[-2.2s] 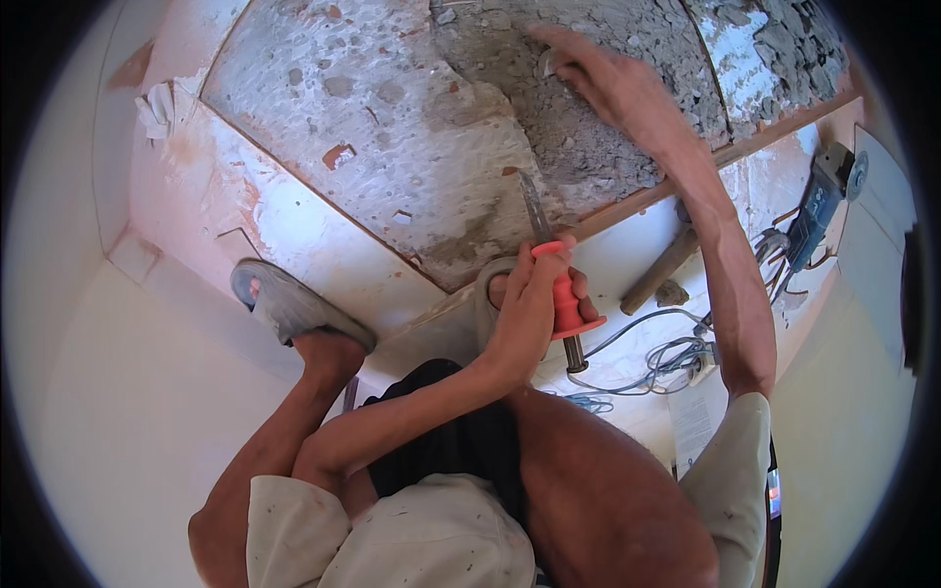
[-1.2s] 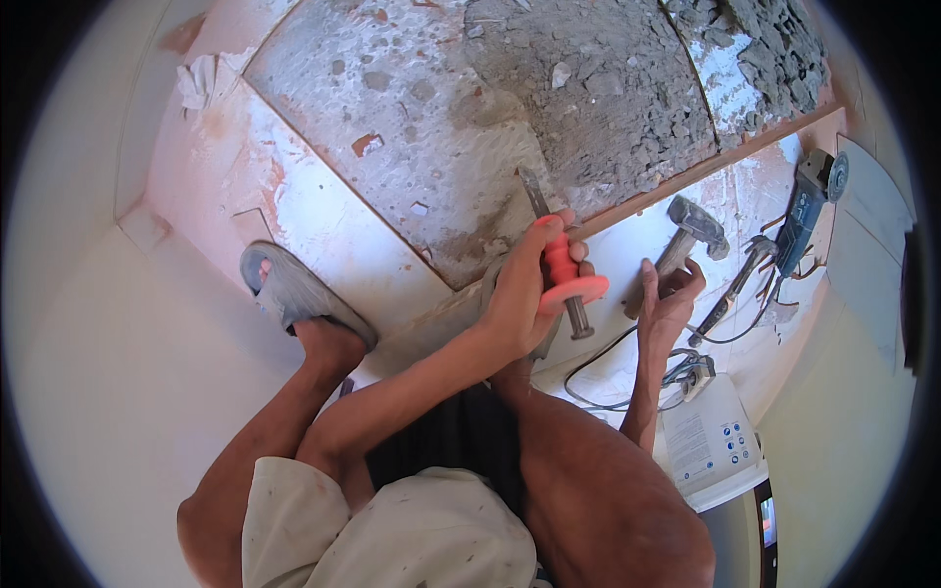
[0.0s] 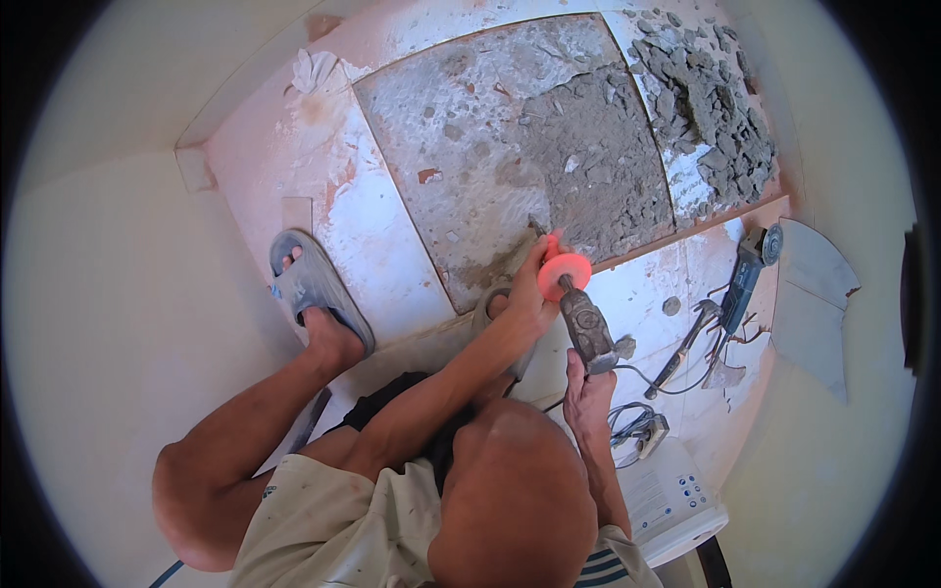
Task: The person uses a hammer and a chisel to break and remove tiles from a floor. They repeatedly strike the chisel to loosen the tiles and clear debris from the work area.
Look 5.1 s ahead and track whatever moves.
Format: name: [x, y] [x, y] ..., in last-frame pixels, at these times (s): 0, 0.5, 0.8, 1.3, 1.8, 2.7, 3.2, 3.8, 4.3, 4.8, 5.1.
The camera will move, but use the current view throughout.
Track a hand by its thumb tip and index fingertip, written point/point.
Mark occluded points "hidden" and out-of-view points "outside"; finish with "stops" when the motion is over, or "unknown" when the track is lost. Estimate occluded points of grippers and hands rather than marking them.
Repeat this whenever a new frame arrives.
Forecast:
steel chisel with orange grip and guard: [559, 268] [554, 270] [559, 263] [559, 259] [554, 257] [564, 266] [525, 233] [529, 225] stops
club hammer with wooden handle: [590, 341] [594, 343] [586, 333] [593, 331] [661, 392] [648, 357] [666, 419] [579, 307] [551, 276] [572, 300] [521, 271]
left hand: [544, 237]/[558, 233] [539, 234]/[551, 230] [541, 233]/[555, 228] [544, 229]/[556, 224] [536, 229]/[551, 223] [549, 243]/[564, 239] [508, 203]/[524, 199] [519, 200]/[527, 193] [520, 196]/[529, 196] [504, 194]/[515, 191] [508, 189]/[524, 190]
right hand: [574, 372]/[579, 361] [567, 365]/[577, 351] [562, 353]/[564, 360] [564, 364]/[567, 356] [601, 398]/[600, 396] [631, 385]/[601, 400] [590, 411]/[584, 400] [551, 323]/[560, 328] [543, 319]/[545, 325] [539, 329]/[538, 317] [521, 300]/[527, 310]

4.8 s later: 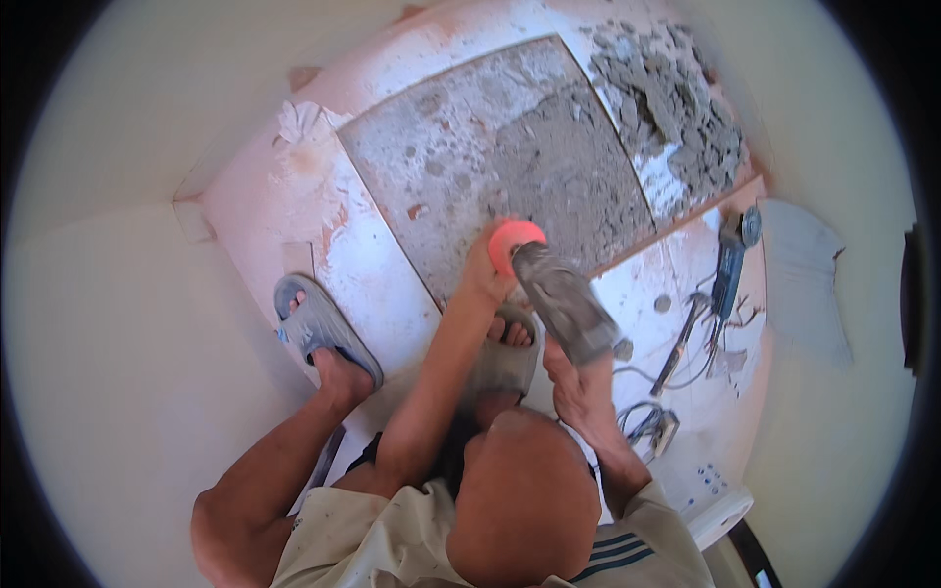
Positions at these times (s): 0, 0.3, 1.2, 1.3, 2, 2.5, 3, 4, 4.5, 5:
club hammer with wooden handle: [568, 312] [518, 292] [580, 361] [578, 357] [594, 367] stops
left hand: [495, 223]/[505, 219] [498, 218]/[514, 217] [717, 51]/[696, 26] [701, 86]/[691, 67] [524, 105]/[545, 102] [524, 101]/[538, 88] [515, 97]/[537, 88] [518, 93]/[534, 80] [613, 175]/[639, 181] [596, 216]/[615, 225]
right hand: [541, 342]/[539, 331] [521, 319]/[528, 328] [572, 383]/[584, 385] [572, 379]/[584, 380] [595, 376]/[602, 387] [568, 232]/[587, 210] [639, 277]/[649, 281] [587, 361]/[598, 369] [594, 362]/[599, 370] [599, 366]/[603, 371]

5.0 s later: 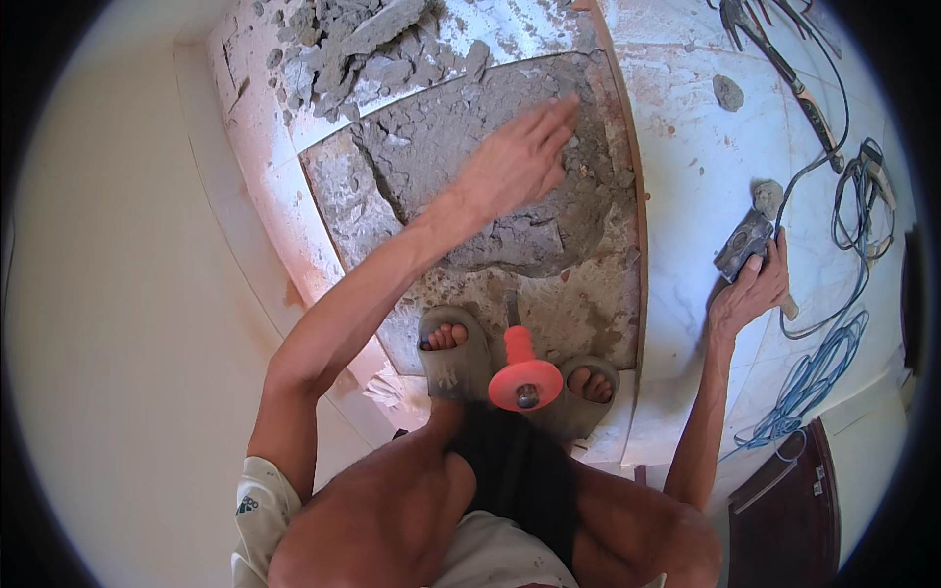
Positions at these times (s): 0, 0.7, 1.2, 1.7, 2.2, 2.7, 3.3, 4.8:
steel chisel with orange grip and guard: [520, 357] [520, 357] [519, 356] [618, 299] [660, 166] [669, 131] [631, 37] [600, 229]
club hammer with wooden handle: [751, 254] [751, 254] [750, 254] [756, 290] [822, 371] [827, 280] [750, 181] [754, 316]
left hand: [556, 153]/[576, 124] [535, 162]/[540, 153] [516, 361]/[530, 338] [637, 298]/[664, 277] [665, 171]/[675, 139] [671, 145]/[673, 101] [649, 67]/[647, 53] [616, 224]/[626, 206]
right hand: [757, 257]/[770, 236] [765, 269]/[771, 244] [748, 283]/[766, 263] [734, 305]/[738, 295] [786, 374]/[786, 342] [780, 273]/[762, 267] [735, 181]/[725, 213] [741, 331]/[723, 340]

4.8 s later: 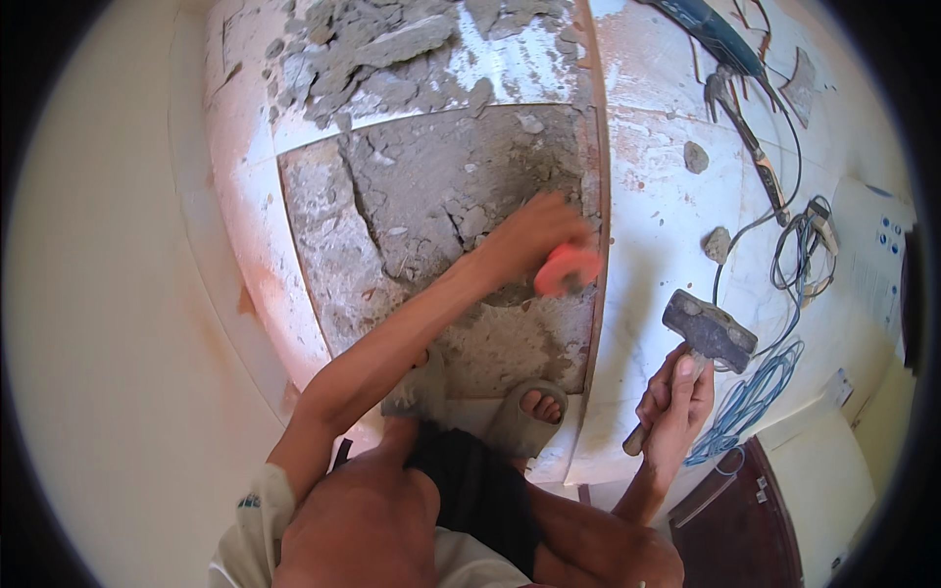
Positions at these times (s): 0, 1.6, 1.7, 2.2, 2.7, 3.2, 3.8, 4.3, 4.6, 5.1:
steel chisel with orange grip and guard: [563, 265] [591, 267] [597, 247] [566, 244] [480, 316] [491, 296] [491, 296] [489, 299] [535, 302] [629, 190]
club hammer with wooden handle: [701, 343] [696, 344] [696, 344] [688, 336] [692, 324] [680, 311] [666, 304] [664, 302] [679, 311] [696, 276]
left hand: [578, 261]/[589, 246] [589, 272]/[604, 261] [592, 261]/[606, 249] [567, 259]/[580, 242] [493, 305]/[512, 290] [496, 182]/[506, 149] [476, 151]/[518, 135] [472, 275]/[498, 268] [521, 279]/[548, 284] [611, 189]/[636, 176]
right hand: [690, 355]/[673, 363] [682, 358]/[670, 361] [682, 357]/[669, 360] [672, 350]/[663, 354] [674, 335]/[683, 325] [666, 322]/[671, 327] [656, 317]/[674, 312] [654, 314]/[672, 310] [657, 322]/[665, 317] [680, 284]/[668, 282]

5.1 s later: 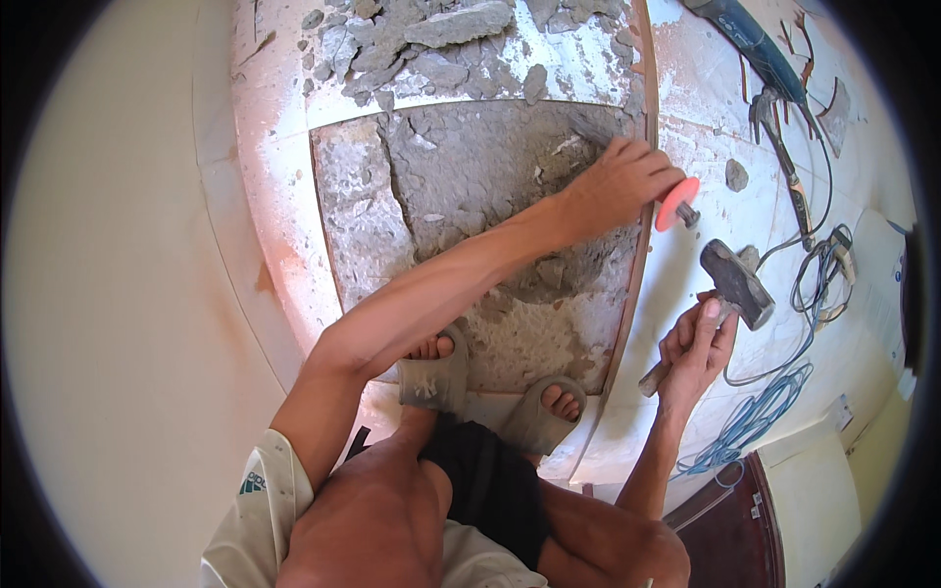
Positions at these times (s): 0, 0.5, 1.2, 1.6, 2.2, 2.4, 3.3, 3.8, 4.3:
steel chisel with orange grip and guard: [670, 200] [664, 187] [653, 166] [637, 243] [654, 173] [657, 170] [650, 260] [627, 226] [586, 328]
club hammer with wooden handle: [729, 294] [743, 261] [708, 206] [727, 282] [733, 247] [759, 264] [717, 311] [708, 324] [710, 324]
left hand: [654, 198]/[680, 189] [640, 182]/[663, 172] [622, 164]/[646, 155] [639, 249]/[647, 215] [658, 190]/[659, 156] [659, 187]/[660, 155] [638, 242]/[645, 228] [620, 244]/[623, 232] [586, 347]/[599, 319]
right hand: [715, 301]/[701, 297] [735, 271]/[709, 279] [703, 223]/[683, 243] [725, 290]/[697, 303] [731, 261]/[706, 281] [728, 253]/[706, 275] [708, 319]/[684, 338] [701, 339]/[679, 355] [698, 335]/[684, 345]

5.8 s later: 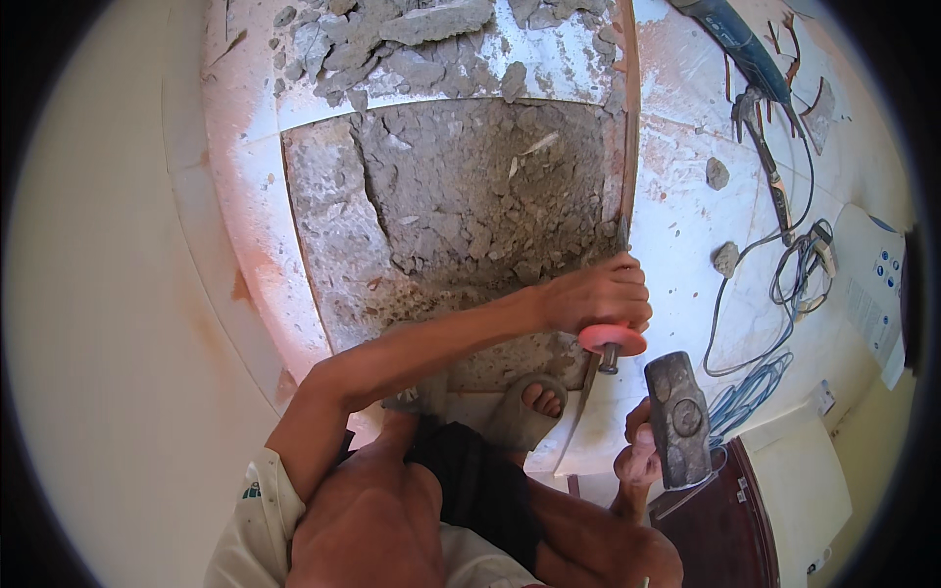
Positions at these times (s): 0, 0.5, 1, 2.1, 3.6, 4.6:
steel chisel with orange grip and guard: [613, 326] [623, 299] [630, 295] [640, 295] [632, 248] [628, 303]
club hammer with wooden handle: [675, 420] [674, 472] [654, 546] [692, 499] [684, 404] [675, 440]
left hand: [626, 345]/[632, 326] [637, 314]/[637, 290] [642, 321]/[652, 288] [650, 316]/[657, 282] [645, 278]/[660, 242] [641, 321]/[642, 295]
right hand: [635, 426]/[639, 409] [637, 455]/[648, 443] [601, 460]/[630, 439] [622, 447]/[620, 460] [652, 404]/[644, 409] [629, 429]/[622, 435]

